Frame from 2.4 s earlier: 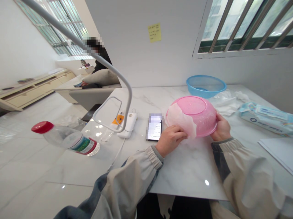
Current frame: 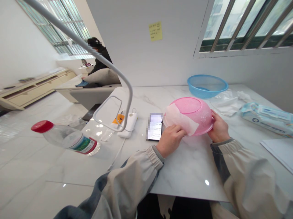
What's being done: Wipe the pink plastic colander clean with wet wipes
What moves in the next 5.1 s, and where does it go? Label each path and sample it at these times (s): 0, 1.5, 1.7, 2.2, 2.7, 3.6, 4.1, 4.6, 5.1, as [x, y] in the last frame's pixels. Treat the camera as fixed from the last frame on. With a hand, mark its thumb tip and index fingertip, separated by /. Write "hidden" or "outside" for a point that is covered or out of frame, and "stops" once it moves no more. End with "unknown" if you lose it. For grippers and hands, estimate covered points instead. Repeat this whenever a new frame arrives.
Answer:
pink plastic colander: [190, 116] [193, 114] [193, 113] [193, 114] [192, 115] [195, 114] [195, 114] [195, 114] [199, 111]
white wet wipe: [180, 119] [185, 116] [187, 115] [186, 118] [186, 119] [191, 120] [191, 120] [193, 121] [194, 114]
left hand: [184, 134]/[185, 136] [179, 128]/[185, 125] [180, 128]/[185, 125] [179, 129]/[184, 131] [179, 131]/[187, 133] [178, 124]/[181, 124] [181, 127]/[182, 128] [183, 128]/[183, 129] [180, 127]/[179, 113]
right hand: [209, 114]/[211, 109] [210, 115]/[211, 109] [211, 115]/[209, 110] [210, 115]/[209, 110] [209, 115]/[205, 109] [214, 115]/[217, 106] unknown

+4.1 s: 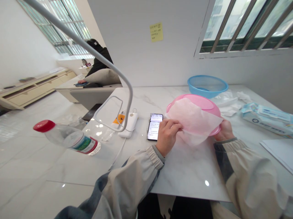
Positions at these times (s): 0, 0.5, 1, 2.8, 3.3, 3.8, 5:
white wet wipe: [192, 120] [193, 121] [195, 115] [190, 123] [190, 122] [188, 119] [183, 125]
left hand: [182, 127]/[183, 128] [183, 128]/[184, 129] [181, 127]/[180, 113] [184, 130]/[170, 113] [185, 127]/[171, 110] [177, 123]/[167, 109] [190, 136]/[176, 111]

